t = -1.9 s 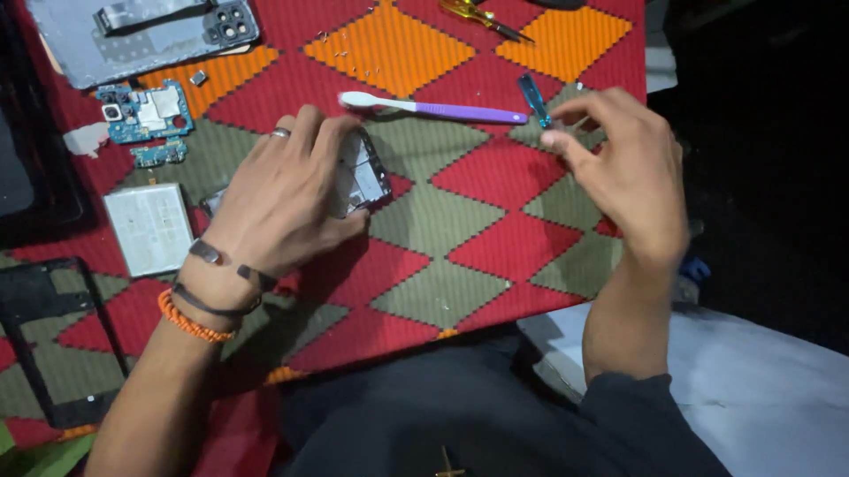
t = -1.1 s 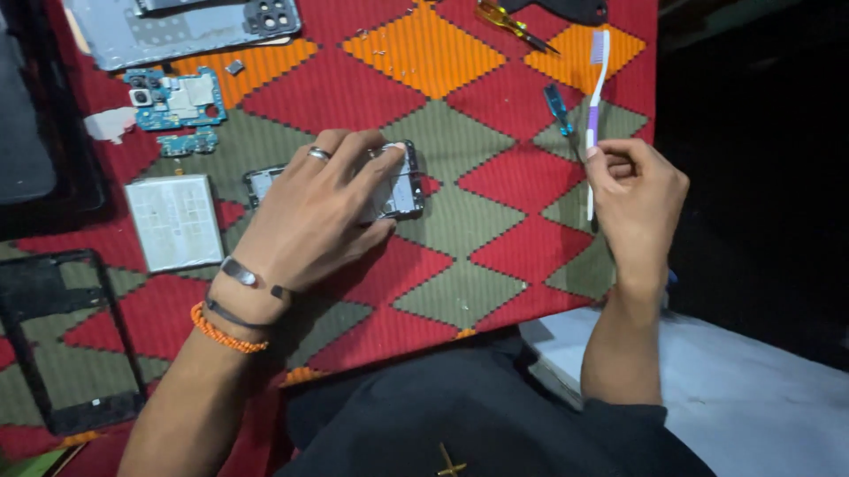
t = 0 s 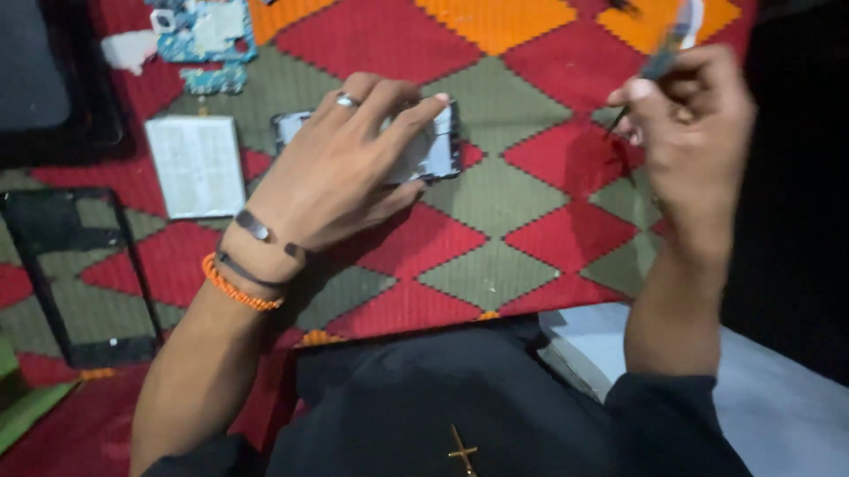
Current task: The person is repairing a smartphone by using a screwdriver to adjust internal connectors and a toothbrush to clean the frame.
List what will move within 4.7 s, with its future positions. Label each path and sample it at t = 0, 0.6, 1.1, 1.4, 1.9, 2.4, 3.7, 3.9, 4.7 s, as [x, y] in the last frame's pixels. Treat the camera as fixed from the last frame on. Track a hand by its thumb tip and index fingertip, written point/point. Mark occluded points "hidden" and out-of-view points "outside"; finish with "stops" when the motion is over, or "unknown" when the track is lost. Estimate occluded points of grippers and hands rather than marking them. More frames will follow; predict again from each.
blue-handled screwdriver: [647, 77] [566, 24] [517, 81] [509, 92] [512, 94] [504, 109] [500, 108] [499, 101] [494, 99]
smartphone chassis with silver interior: [367, 144] [347, 88] [348, 53] [348, 47] stops
left hand: [419, 180]/[436, 100] [379, 130]/[376, 39] [370, 76]/[356, 27] [359, 59]/[366, 27] [364, 62]/[371, 29] stops
right hand: [631, 80]/[651, 74] [532, 7]/[543, 7] [468, 70]/[476, 65] [461, 78]/[470, 74] [461, 76]/[470, 81] [443, 93]/[454, 116] [447, 89]/[453, 103] [446, 83]/[450, 95] [445, 81]/[451, 85]

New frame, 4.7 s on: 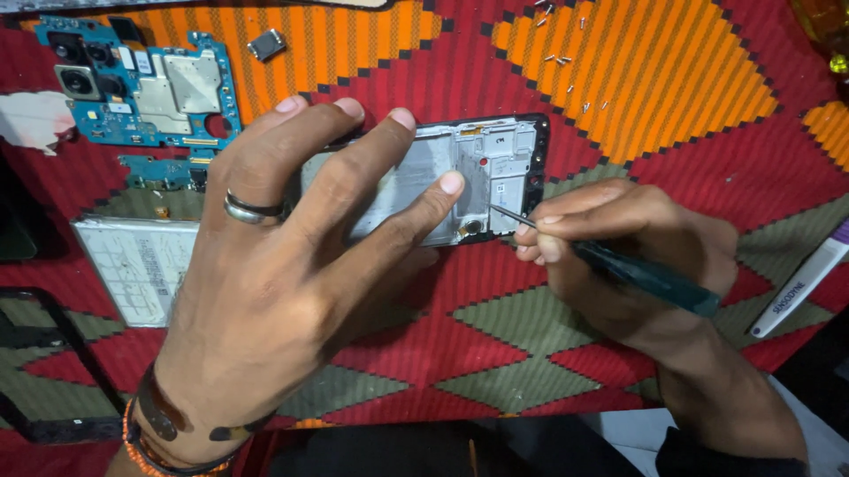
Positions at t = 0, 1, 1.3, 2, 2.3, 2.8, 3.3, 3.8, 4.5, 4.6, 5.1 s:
blue-handled screwdriver: [602, 256] [606, 255] [609, 255] [624, 265] [628, 269] [620, 283] [651, 232] [636, 235] [633, 256] [633, 257] [656, 264]
left hand: [407, 210]/[444, 167] [430, 222]/[483, 193] [442, 228]/[489, 195] [433, 234]/[490, 205] [424, 229]/[498, 214] [482, 264]/[461, 165] [456, 254]/[503, 241] [413, 228]/[469, 235] [380, 214]/[465, 216] [382, 215]/[458, 216] [438, 236]/[444, 209]
right hand: [538, 243]/[543, 231] [537, 236]/[536, 248] [544, 241]/[541, 237] [552, 263]/[558, 239] [552, 263]/[553, 247] [554, 270]/[559, 259] [592, 209]/[589, 207] [571, 209]/[585, 218] [570, 238]/[575, 257] [567, 247]/[572, 264] [580, 258]/[590, 263]

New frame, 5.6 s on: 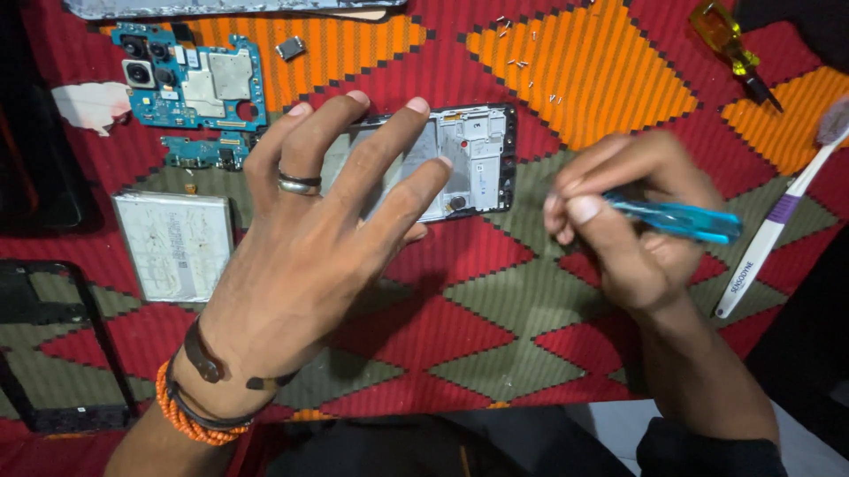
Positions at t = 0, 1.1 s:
blue-handled screwdriver: [631, 208] [633, 242]
left hand: [426, 210]/[433, 170] [402, 198]/[426, 174]
right hand: [576, 192]/[579, 191] [572, 240]/[574, 247]

